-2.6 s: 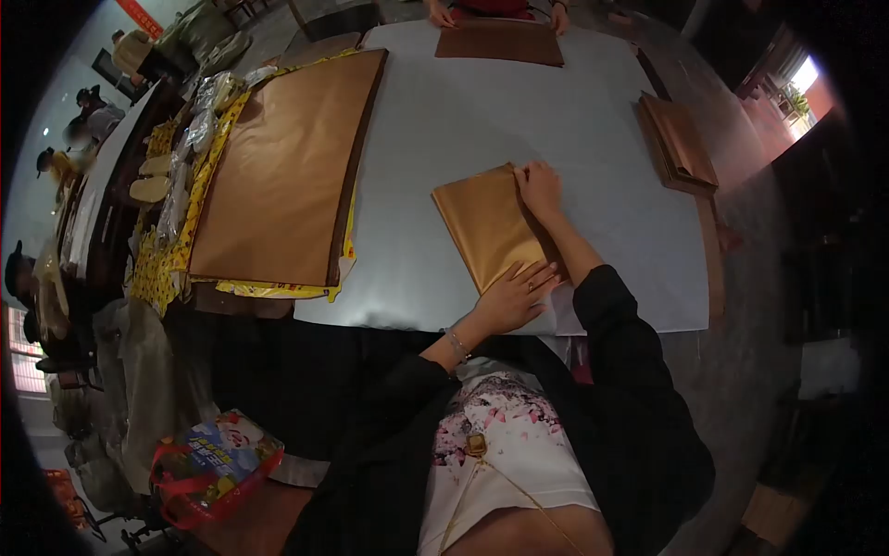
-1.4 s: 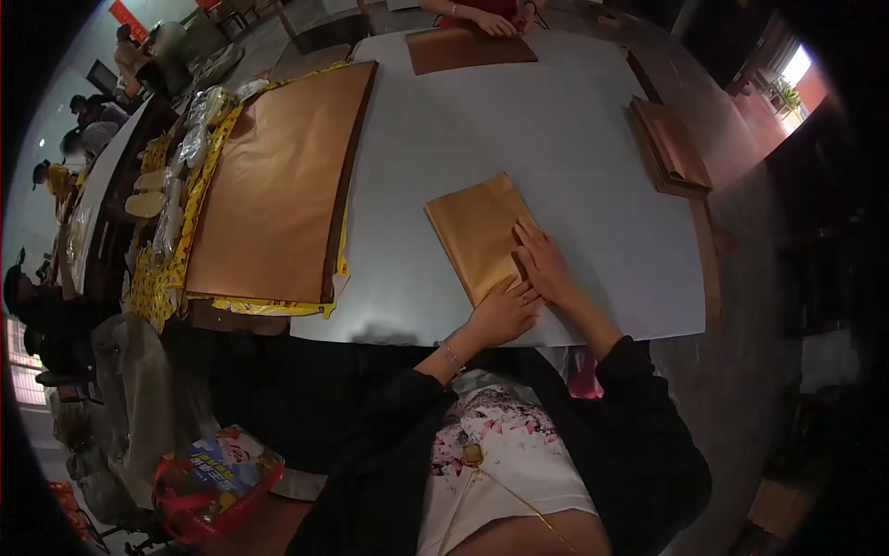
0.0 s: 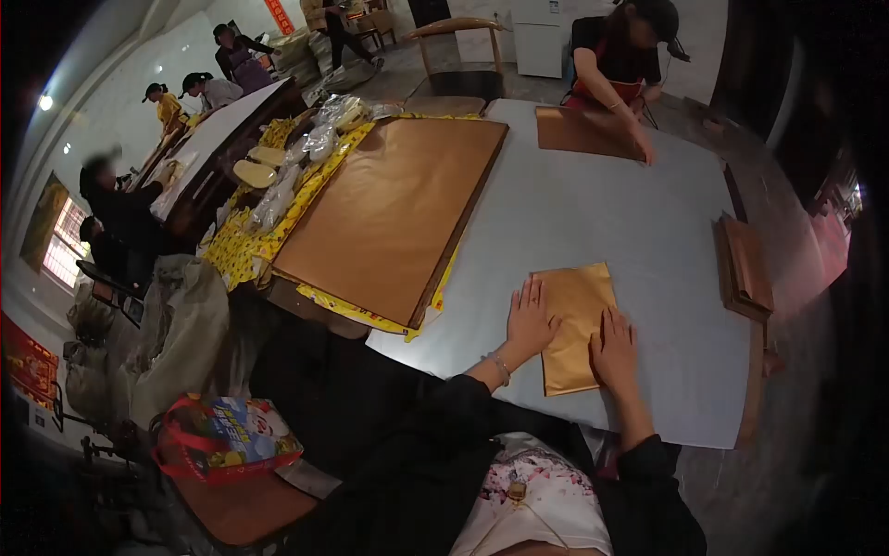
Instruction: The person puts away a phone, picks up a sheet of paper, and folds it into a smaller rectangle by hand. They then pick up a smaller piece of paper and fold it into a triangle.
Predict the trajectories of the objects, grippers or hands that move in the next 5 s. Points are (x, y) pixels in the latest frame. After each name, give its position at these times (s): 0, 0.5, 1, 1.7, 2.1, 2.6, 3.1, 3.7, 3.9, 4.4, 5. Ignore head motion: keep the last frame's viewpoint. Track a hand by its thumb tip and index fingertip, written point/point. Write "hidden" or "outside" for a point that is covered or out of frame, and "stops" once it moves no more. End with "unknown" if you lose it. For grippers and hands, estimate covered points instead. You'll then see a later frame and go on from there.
left hand: (560, 315)/(541, 281) (562, 314)/(541, 279) (561, 317)/(542, 280) (560, 315)/(540, 280) (558, 316)/(538, 277) (560, 317)/(537, 277) (558, 316)/(536, 277) (560, 316)/(537, 276) (560, 315)/(534, 275) (557, 309)/(535, 274) (580, 400)/(595, 372)
right hand: (596, 333)/(606, 310) (587, 289)/(597, 270) (592, 281)/(606, 263) (560, 280)/(562, 262) (594, 276)/(606, 259) (583, 291)/(593, 268) (591, 285)/(603, 266) (626, 314)/(642, 299) (638, 331)/(650, 315) (606, 372)/(618, 347) (597, 388)/(614, 366)

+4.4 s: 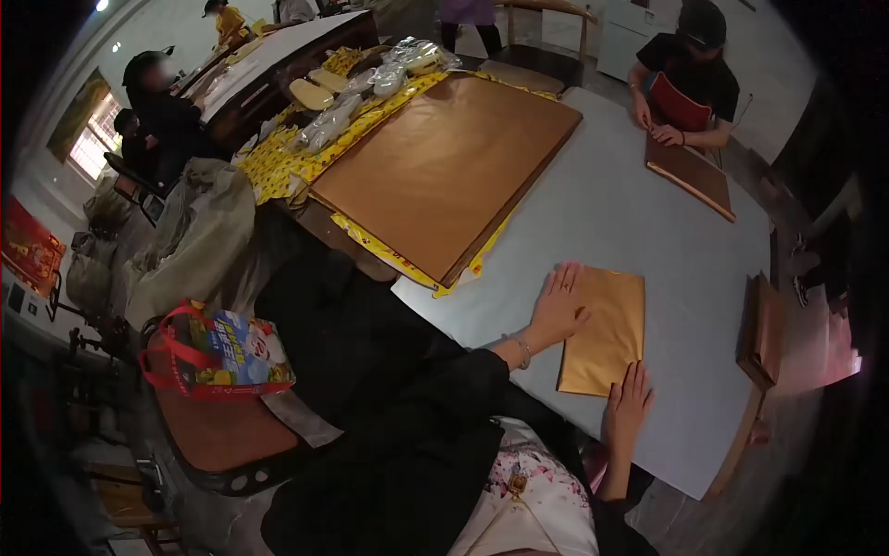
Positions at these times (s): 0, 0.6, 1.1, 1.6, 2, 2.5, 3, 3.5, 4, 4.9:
left hand: (590, 309)/(580, 267) (586, 405)/(607, 381) (584, 413)/(607, 393) (584, 414)/(607, 395) (584, 413)/(604, 395) stops
right hand: (617, 385)/(634, 365) (604, 398)/(625, 382) (629, 339)/(641, 319) (574, 341)/(570, 317) (584, 284)/(592, 263) (604, 297)/(616, 278) unknown

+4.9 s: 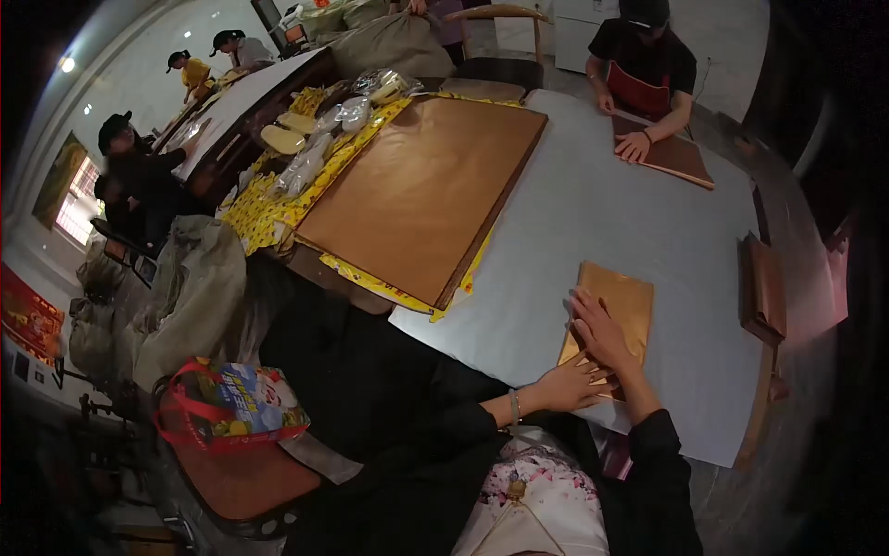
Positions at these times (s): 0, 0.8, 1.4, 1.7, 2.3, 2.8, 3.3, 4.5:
left hand: (598, 400)/(613, 385) (597, 403)/(613, 388) (599, 402)/(615, 374) (598, 398)/(613, 366) (597, 385)/(599, 347) stops
right hand: (580, 316)/(579, 291) (613, 332)/(616, 309) (626, 344)/(633, 325) (631, 376)/(646, 358) stops

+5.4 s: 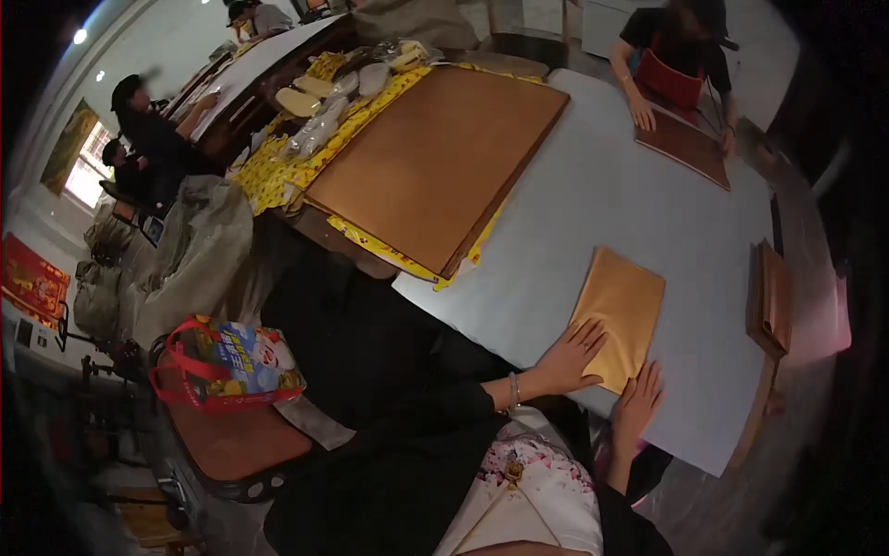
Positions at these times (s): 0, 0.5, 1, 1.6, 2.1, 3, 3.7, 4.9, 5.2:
right hand: (632, 379)/(647, 362) (635, 384)/(649, 371) (632, 371)/(643, 370) (638, 367)/(641, 373) (640, 368)/(644, 370) (615, 377)/(631, 355) (590, 300)/(594, 279) (589, 264)/(597, 245) (589, 263)/(598, 243)

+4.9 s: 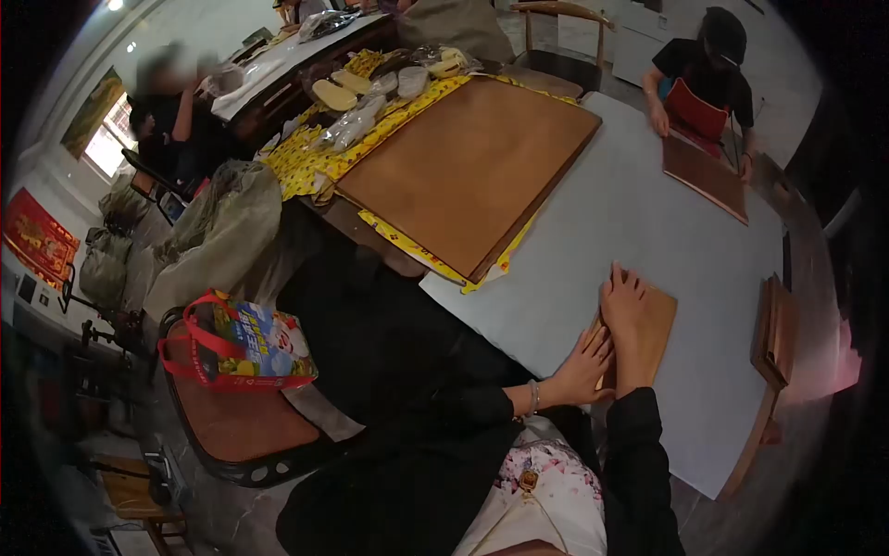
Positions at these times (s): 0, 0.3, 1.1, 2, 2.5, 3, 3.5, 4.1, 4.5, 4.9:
folded gold paper: (635, 331) (634, 329) (633, 332) (631, 333) (634, 335) (665, 338) (791, 316) (780, 328) stops
right hand: (610, 282)/(619, 264) (610, 281)/(620, 262) (607, 280)/(619, 265) (651, 374)/(656, 381) (640, 383)/(639, 378) (678, 382)/(676, 379) (794, 358)/(790, 359) (793, 367)/(792, 372) (734, 338)/(739, 332) (571, 313)/(564, 306)

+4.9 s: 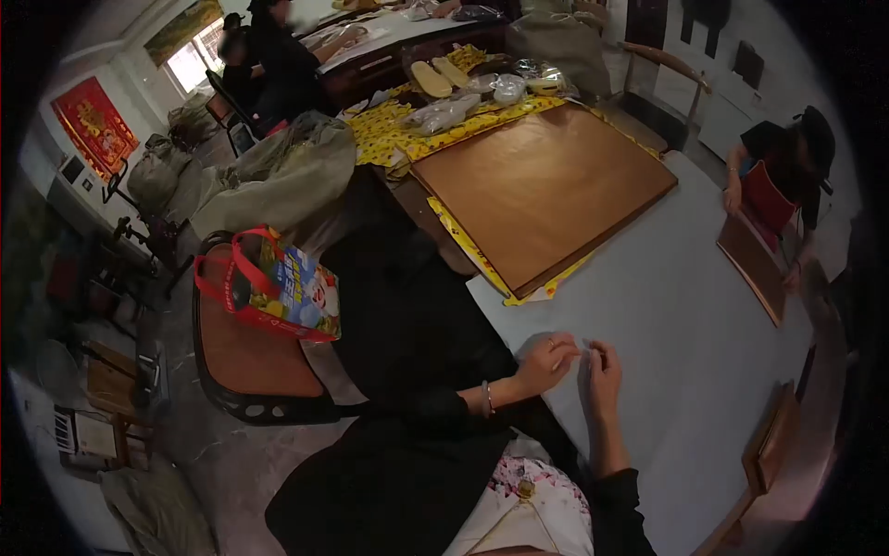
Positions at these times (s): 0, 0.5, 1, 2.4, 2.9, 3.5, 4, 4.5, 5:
left hand: (569, 358)/(575, 351) (531, 275)/(531, 244) (533, 286)/(535, 254) (532, 266)/(530, 255) (500, 266)/(513, 257) (495, 271)/(509, 259) (502, 252)/(503, 251) (502, 244)/(501, 246) (433, 129)/(410, 104)
right hand: (597, 355)/(593, 346) (581, 353)/(578, 346) (547, 302)/(546, 290) (537, 279)/(532, 257) (539, 278)/(534, 261) (539, 275)/(536, 264) (540, 267)/(540, 256) (538, 271)/(535, 258) (540, 276)/(541, 269)

